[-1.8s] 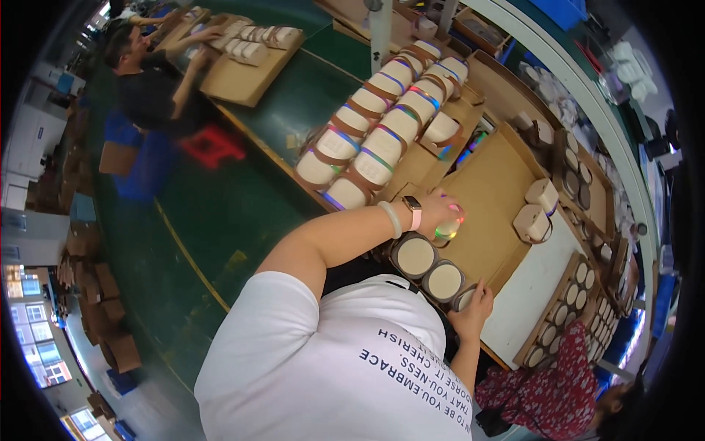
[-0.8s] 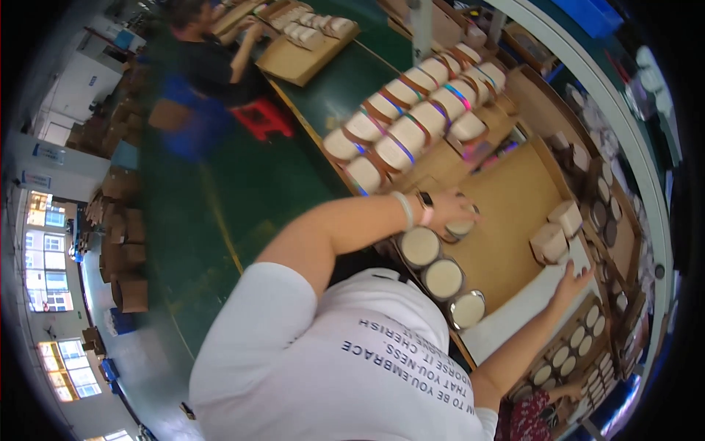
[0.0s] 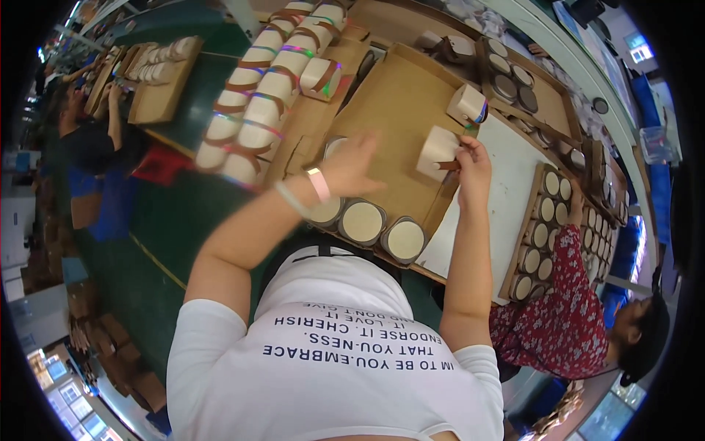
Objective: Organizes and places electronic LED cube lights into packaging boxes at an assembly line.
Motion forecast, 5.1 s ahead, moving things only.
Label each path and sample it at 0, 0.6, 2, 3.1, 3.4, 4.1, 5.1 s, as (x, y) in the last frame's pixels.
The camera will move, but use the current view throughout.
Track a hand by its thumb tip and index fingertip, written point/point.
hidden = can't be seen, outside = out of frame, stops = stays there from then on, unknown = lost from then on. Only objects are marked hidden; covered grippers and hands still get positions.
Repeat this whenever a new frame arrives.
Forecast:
shallow cardboard tray: (399, 149) (399, 149) (399, 149) (398, 155) (405, 157) (460, 195) (481, 208)
cream cube light with brown strap: (337, 151) (337, 151) (337, 151) (337, 151) (337, 151) (337, 151) (460, 231)
cream cube light with brown strap: (439, 153) (384, 157) (411, 173) (407, 113) (412, 117) (412, 117) (475, 179)
left hand: (378, 187)/(385, 131) (381, 191)/(369, 136) (319, 194)/(315, 160) (305, 208)/(304, 198) (324, 218)/(311, 203) (392, 260)/(387, 212) (446, 255)/(448, 245)
right hand: (458, 149)/(459, 139) (392, 177)/(419, 152) (404, 181)/(434, 153) (414, 121)/(427, 115) (455, 190)/(459, 188) (480, 242)/(484, 231) (474, 193)/(483, 181)

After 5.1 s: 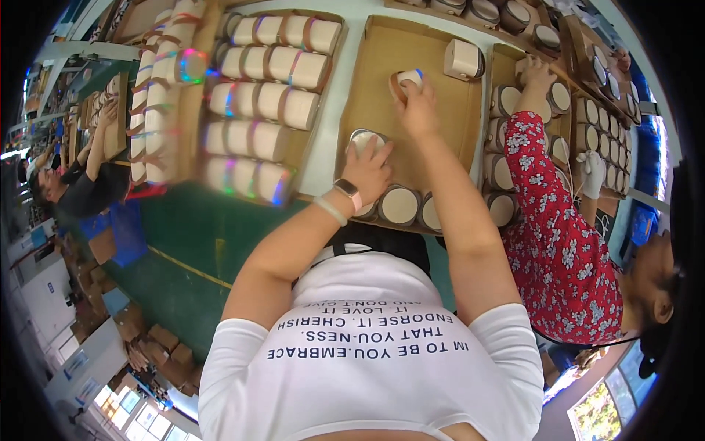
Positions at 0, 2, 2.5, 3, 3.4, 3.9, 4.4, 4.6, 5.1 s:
cream cube light with brown strap: (408, 87) (551, 149) (406, 160) (403, 161) (406, 161) (415, 149) stops
cream cube light with brown strap: (464, 60) (464, 60) (464, 60) (468, 59) (432, 68) (370, 81) (333, 106) (277, 97) (136, 172)
left hand: (386, 184)/(386, 171) (371, 160)/(379, 136) (390, 98)/(391, 80) (474, 82)/(469, 50) (407, 44)/(434, 51) (318, 65)/(362, 61) (264, 107)/(319, 89) (210, 114)/(261, 83) (144, 221)/(101, 186)
right hand: (399, 101)/(405, 84) (596, 257)/(621, 205) (402, 182)/(414, 142) (397, 182)/(404, 142) (398, 180)/(407, 139) (413, 155)/(424, 115) (411, 144)/(409, 106) (425, 163)/(422, 129) (405, 170)/(403, 143)

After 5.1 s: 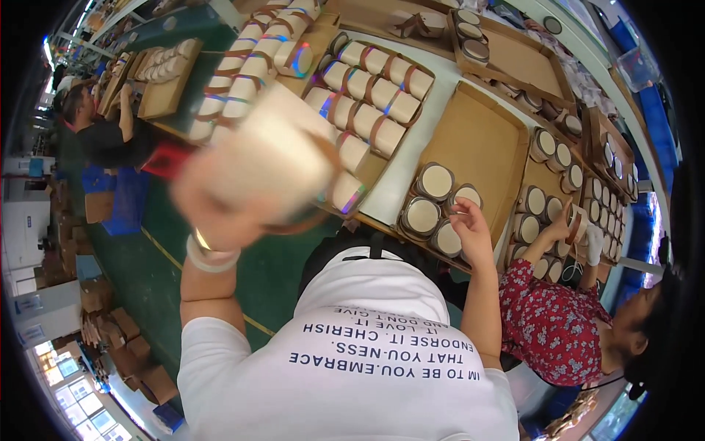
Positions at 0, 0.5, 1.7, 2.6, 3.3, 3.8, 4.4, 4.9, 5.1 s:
cream cube light with brown strap: (273, 154) (328, 180) (366, 192) (644, 351) (488, 219) (486, 217) (486, 225) stops
cream cube light with brown strap: (346, 192) (346, 192) (346, 192) (346, 192) (339, 196) (352, 211) (392, 202) outside (565, 329)
left hand: (281, 206)/(248, 152) (293, 173)/(334, 159) (353, 175)/(364, 147) (328, 216)/(313, 199) (339, 215)/(334, 212) (321, 218)/(343, 208) (393, 238)/(392, 214) (301, 210)/(277, 181) (302, 196)/(280, 170)
right hand: (454, 221)/(457, 199) (408, 213)/(416, 178) (371, 221)/(396, 154) (604, 331)/(629, 300) (480, 228)/(505, 207) (481, 229)/(493, 201) (421, 213)/(412, 184) (543, 288)/(594, 266) (532, 410)/(587, 393)

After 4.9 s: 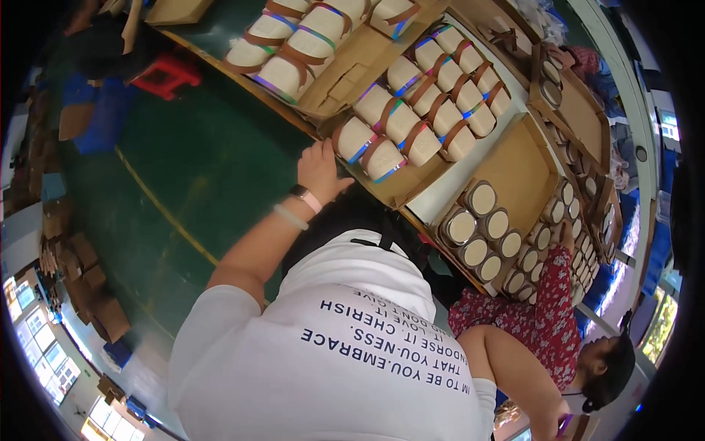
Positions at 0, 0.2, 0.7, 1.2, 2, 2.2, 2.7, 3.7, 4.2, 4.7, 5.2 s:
cream cube light with brown strap: (568, 422) (598, 344) (510, 177) (489, 169) (504, 168) stops
cream cube light with brown strap: (382, 160) (382, 160) (366, 171) (361, 188) (482, 177) (603, 256) (615, 325) (506, 189) (518, 198) stops
cream cube light with brown strap: (354, 140) (354, 140) (354, 140) (354, 140) (354, 140) (354, 140) (375, 154) (445, 151) (452, 152) (509, 197) (507, 239)
left hand: (345, 179)/(326, 140) (346, 163)/(332, 127) (332, 163)/(349, 139) (334, 203)/(352, 177) (438, 201)/(472, 189) (358, 191)/(342, 146) (360, 171)/(376, 151) (413, 151)/(436, 140) (422, 145)/(437, 140) (480, 231)/(515, 207) (468, 259)/(523, 222)
right hand: (610, 322)/(629, 316) (590, 387)/(608, 380) (514, 180)/(523, 167) (480, 169)/(492, 149) (504, 184)/(493, 151) (561, 259)/(583, 250) (606, 345)/(618, 336) (498, 195)/(518, 175) (497, 193)/(524, 175) (513, 208)/(510, 174) (508, 250)/(508, 213)

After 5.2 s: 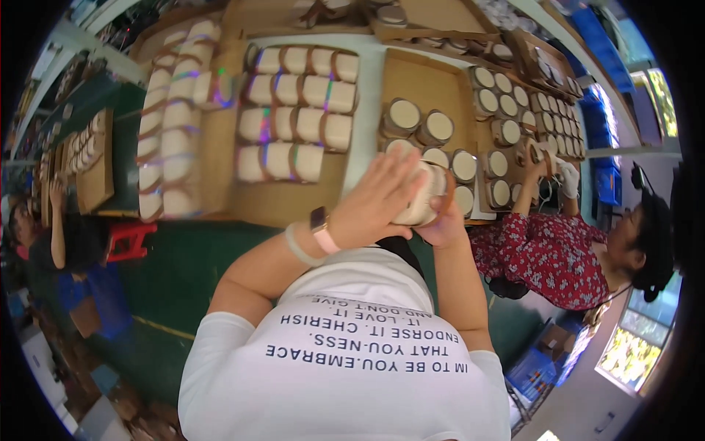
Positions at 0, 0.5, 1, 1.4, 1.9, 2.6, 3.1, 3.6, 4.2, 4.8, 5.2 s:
cream cube light with brown strap: (421, 193) (629, 256) (627, 188) (493, 92) (472, 98) (462, 130) (463, 138) stops
cream cube light with brown strap: (307, 163) (307, 163) (311, 167) (298, 200) (300, 194) (356, 186) (409, 168) (642, 288) (528, 155) (415, 78) (402, 84)
cream cube light with brown strap: (279, 161) (279, 161) (279, 161) (279, 161) (279, 161) (279, 161) (279, 161) (287, 156) (320, 180) (315, 161) (311, 169)
left hand: (404, 233)/(421, 167) (300, 200)/(277, 183) (319, 185)/(301, 155) (286, 205)/(266, 198) (305, 196)/(274, 196) (362, 207)/(320, 174) (393, 203)/(384, 158) (302, 172)/(282, 143) (320, 204)/(297, 175) (288, 181)/(310, 157) (285, 189)/(305, 167)
right hand: (432, 200)/(416, 163) (592, 216)/(625, 235) (496, 162)/(518, 140) (499, 124)/(520, 93) (463, 110)/(491, 90) (436, 144)/(435, 106) (426, 161)/(414, 147) (610, 228)/(623, 219) (520, 171)/(553, 161) (415, 87)/(420, 57) (408, 94)/(389, 66)

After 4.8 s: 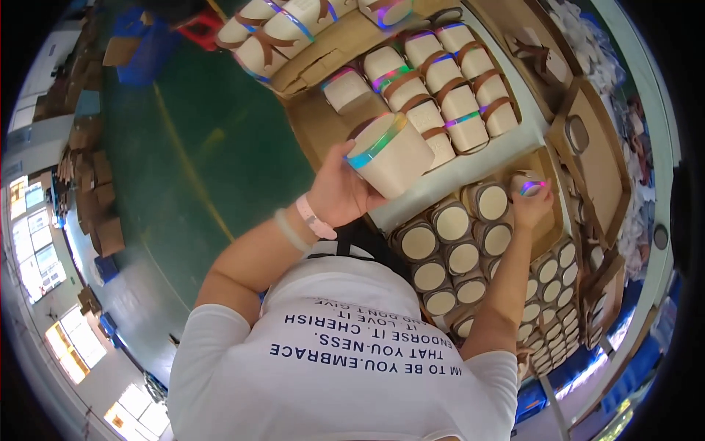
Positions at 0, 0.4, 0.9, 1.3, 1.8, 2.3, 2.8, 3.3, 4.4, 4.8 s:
cream cube light with brown strap: (529, 186) (516, 177) stops
cream cube light with brown strap: (390, 154) (380, 155) (432, 185) (527, 368) outside outside (531, 221) (519, 210) (528, 245) (528, 245)
cream cube light with brown strap: (347, 90) (347, 90) (347, 90) (347, 90) (352, 93) (354, 117) (371, 127) (406, 157) (486, 297) (471, 310)
left hand: (352, 141)/(391, 144) (343, 143)/(378, 144) (412, 215)/(439, 190) (336, 149)/(325, 112) (352, 119)/(342, 81) (348, 140)/(341, 99) (349, 131)/(339, 102) (348, 139)/(375, 121) (424, 270)/(463, 274) (355, 162)/(376, 142)
right hand: (520, 191)/(550, 180) (511, 188)/(525, 155) (449, 201)/(440, 173) (502, 364)/(530, 390) outside (517, 437)/outside (514, 224)/(547, 222) (509, 214)/(530, 185) (464, 278)/(478, 236) (441, 303)/(485, 310)

